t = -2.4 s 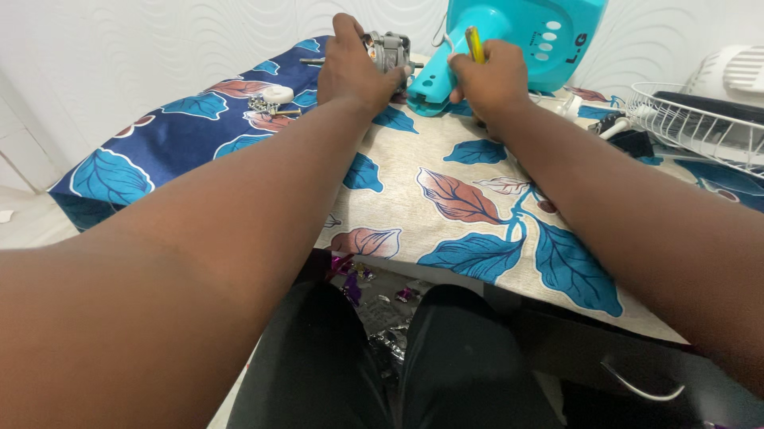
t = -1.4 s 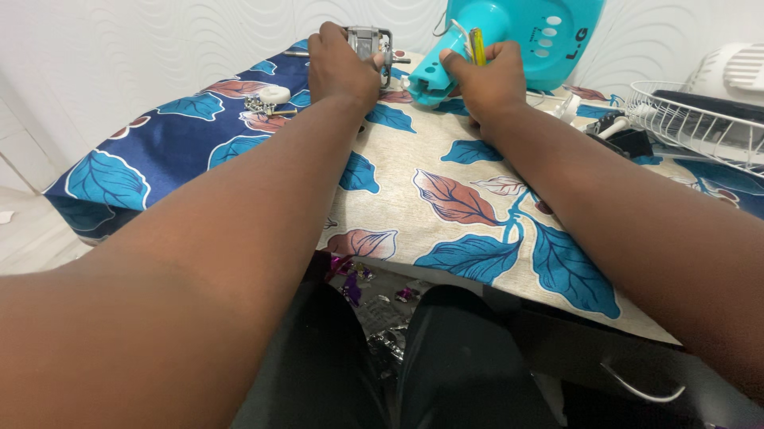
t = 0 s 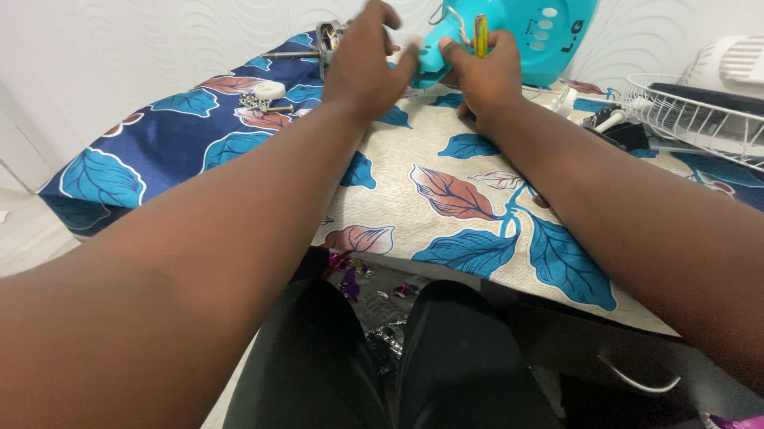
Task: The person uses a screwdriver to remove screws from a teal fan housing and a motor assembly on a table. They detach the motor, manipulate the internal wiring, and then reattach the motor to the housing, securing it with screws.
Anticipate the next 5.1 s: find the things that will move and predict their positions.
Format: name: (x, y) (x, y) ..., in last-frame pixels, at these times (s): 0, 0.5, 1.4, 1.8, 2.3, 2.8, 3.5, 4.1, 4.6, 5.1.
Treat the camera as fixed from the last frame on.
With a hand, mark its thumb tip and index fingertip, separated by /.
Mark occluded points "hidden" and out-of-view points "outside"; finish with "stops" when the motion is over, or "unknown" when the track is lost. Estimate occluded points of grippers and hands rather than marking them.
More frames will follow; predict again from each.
teal fan base housing: (516, 26) (522, 28) (491, 28) (500, 35) (486, 42) (468, 42) (467, 54) (453, 48) (453, 48) (439, 45)
yellow screwdriver: (481, 39) (484, 32) (539, 8) hidden hidden hidden (548, 27) (464, 71) (411, 60) (433, 62)
left hand: (412, 48)/(384, 23) (433, 59)/(401, 28) (436, 49)/outside (426, 27)/outside (423, 18)/outside (392, 15)/outside (367, 40)/(356, 12) (375, 51)/(374, 26) (382, 54)/(381, 45) (396, 83)/(392, 75)
right hand: (443, 43)/(476, 44) (449, 38)/(466, 34) (519, 19)/outside (533, 22)/(555, 20) (552, 1)/(564, 23) (544, 11)/(548, 41) (533, 39)/(554, 57) (445, 107)/(484, 54) (406, 83)/(419, 59) (430, 77)/(446, 52)

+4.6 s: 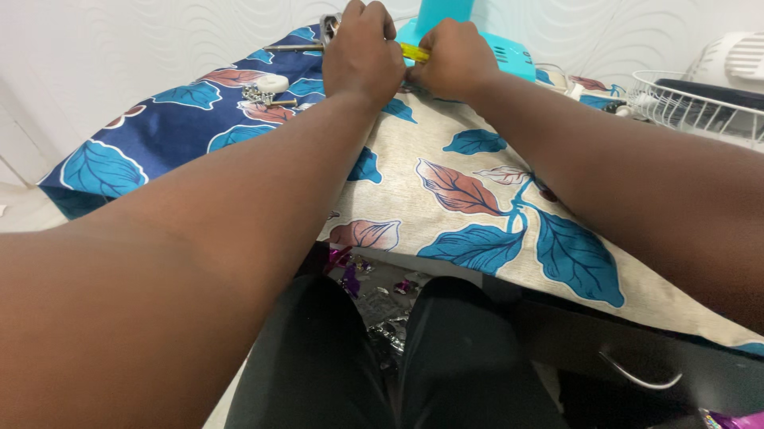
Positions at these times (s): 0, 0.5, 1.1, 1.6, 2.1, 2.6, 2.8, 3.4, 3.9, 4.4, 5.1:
yellow screwdriver: (415, 52) (437, 55) (445, 55) (444, 62) (453, 61) (496, 67) (508, 64) (584, 109) (580, 93) (477, 81) (464, 81)
left hand: (386, 45)/(386, 35) (400, 75)/(396, 67) (412, 101)/(409, 87) (405, 74)/(392, 50) (414, 65)/(409, 59) (463, 82)/(462, 68) (465, 80)/(466, 68) (444, 65)/(442, 61) (380, 53)/(366, 12) (360, 42)/(318, 10) (314, 33)/(275, 21)
right hand: (410, 75)/(423, 52) (434, 69)/(451, 44) (433, 65)/(457, 48) (430, 73)/(454, 54) (438, 77)/(451, 58) (468, 72)/(477, 70) (481, 81)/(490, 86) (585, 146)/(618, 133) (562, 126)/(604, 122) (469, 34)/(450, 96) (458, 50)/(456, 102)

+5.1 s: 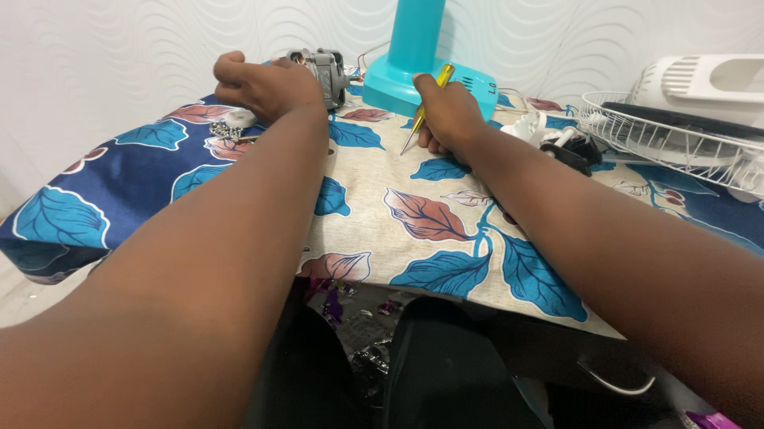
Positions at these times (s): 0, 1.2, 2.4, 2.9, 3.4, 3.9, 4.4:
grey metal fan motor: (320, 76) (349, 60) (383, 79) (366, 84) (370, 86) (369, 90) (369, 93)
yellow screwdriver: (427, 105) (434, 104) (445, 102) (442, 79) (423, 84) stops
left hand: (280, 64)/(241, 54) (381, 87)/(317, 44) (403, 104)/(359, 55) (373, 62)/(333, 51) (371, 58)/(336, 48) (364, 59)/(338, 55) (338, 60)/(327, 68)
right hand: (419, 76)/(421, 124) (425, 78)/(414, 102) (425, 81)/(418, 85) (414, 84)/(414, 95) (395, 84)/(401, 109) (394, 102)/(403, 108) (396, 94)/(402, 114)

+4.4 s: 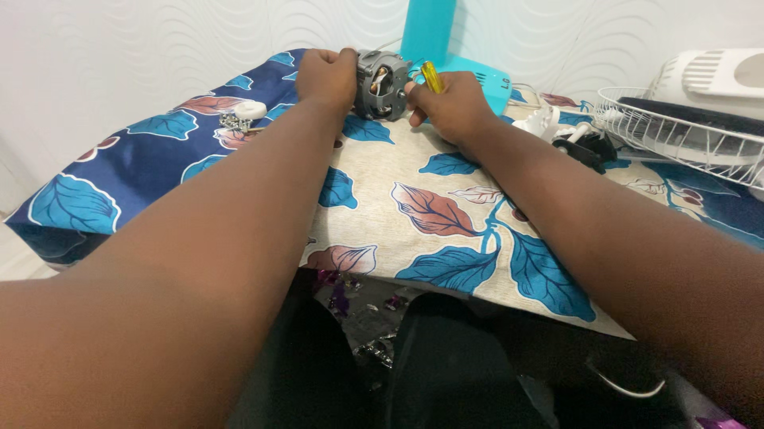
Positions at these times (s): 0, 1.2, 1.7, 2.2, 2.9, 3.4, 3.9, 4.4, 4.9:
grey metal fan motor: (381, 86) (386, 88) (382, 76) (380, 80) (337, 41) (335, 45) (351, 55) (366, 77) (368, 77)
yellow screwdriver: (432, 80) (428, 80) (426, 87) (445, 75) (443, 71) (442, 70) (442, 72) (455, 85) (453, 83)
left hand: (350, 53)/(338, 62) (382, 42)/(363, 74) (406, 73)/(357, 53) (387, 50)/(359, 52) (295, 10)/(327, 25) (288, 14)/(327, 29) (317, 8)/(346, 33) (396, 67)/(337, 50) (391, 77)/(327, 52)
right hand: (408, 87)/(413, 108) (401, 90)/(412, 114) (397, 116)/(413, 119) (412, 78)/(416, 79) (413, 71)/(413, 74) (413, 69)/(411, 73) (411, 75)/(411, 77) (477, 35)/(447, 75) (460, 46)/(451, 79)

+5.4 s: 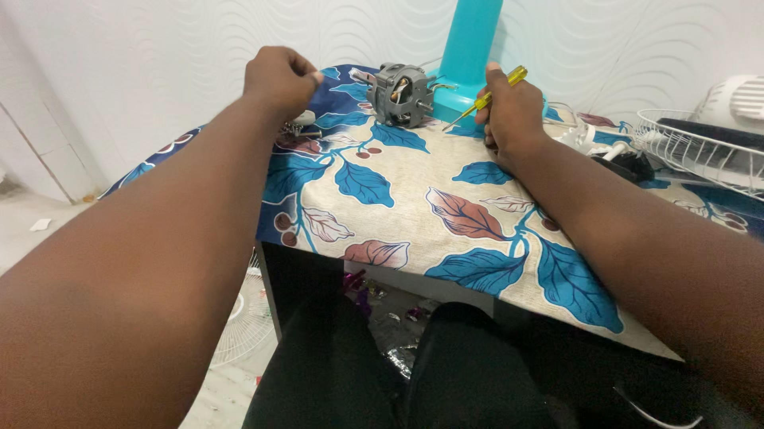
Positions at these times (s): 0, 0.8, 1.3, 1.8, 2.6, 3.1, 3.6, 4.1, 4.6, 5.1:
yellow screwdriver: (485, 99) (482, 101) (481, 101) (481, 103) (480, 105) (460, 139) (479, 144) stops
round white plastic cap: (304, 117) (304, 117) (311, 116) (359, 81) (363, 106) (360, 99) (356, 110) (351, 121) stops
small metal screw: hidden hidden hidden hidden hidden hidden hidden (472, 63) (502, 118) hidden
left hand: (317, 80)/(311, 79) (305, 110)/(301, 100) (317, 106)/(293, 112) (361, 67)/(343, 74) (365, 91)/(359, 76) (361, 98)/(357, 86) (360, 92)/(354, 85) (492, 69)/(485, 63) (512, 120)/(508, 116) (515, 132)/(515, 127)
right hand: (494, 64)/(483, 96) (491, 66)/(482, 96) (490, 64)/(481, 96) (488, 67)/(479, 99) (463, 95)/(484, 103) (470, 115)/(491, 108) (496, 106)/(505, 109) (509, 118)/(512, 127) (520, 126)/(521, 137) (642, 148)/(644, 155)

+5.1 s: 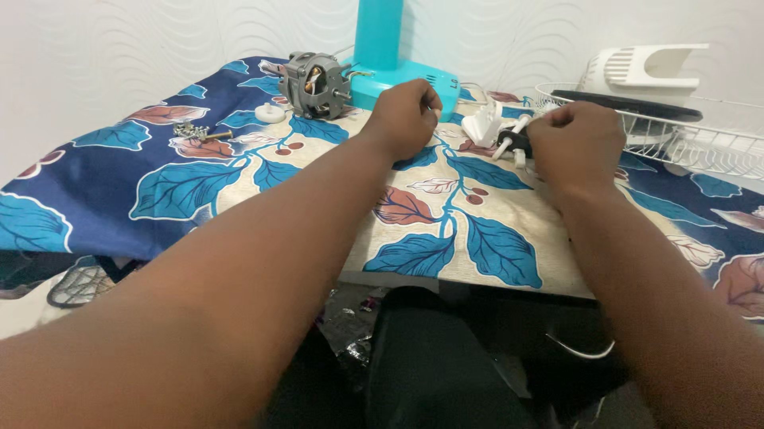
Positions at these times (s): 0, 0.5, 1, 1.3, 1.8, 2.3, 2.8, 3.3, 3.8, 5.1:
black metal bracket: (514, 142) (515, 141) (515, 142) (514, 143) (538, 107) (468, 78) (448, 81) (418, 96) (375, 88) (336, 85)
left hand: (435, 112)/(434, 108) (492, 156)/(510, 128) (493, 162)/(503, 132) (495, 169)/(511, 145) (479, 138)/(485, 119) (458, 84)/(456, 100) (431, 79)/(422, 84) (393, 103)/(379, 115) (342, 76)/(348, 85) (304, 53)/(296, 63)
right hand: (541, 119)/(544, 125) (533, 135)/(543, 120) (527, 133)/(530, 127) (525, 136)/(526, 134) (523, 117)/(529, 111) (467, 97)/(479, 82) (445, 85)/(451, 81) (426, 99)/(435, 87) (385, 84)/(390, 73) (344, 84)/(362, 71)

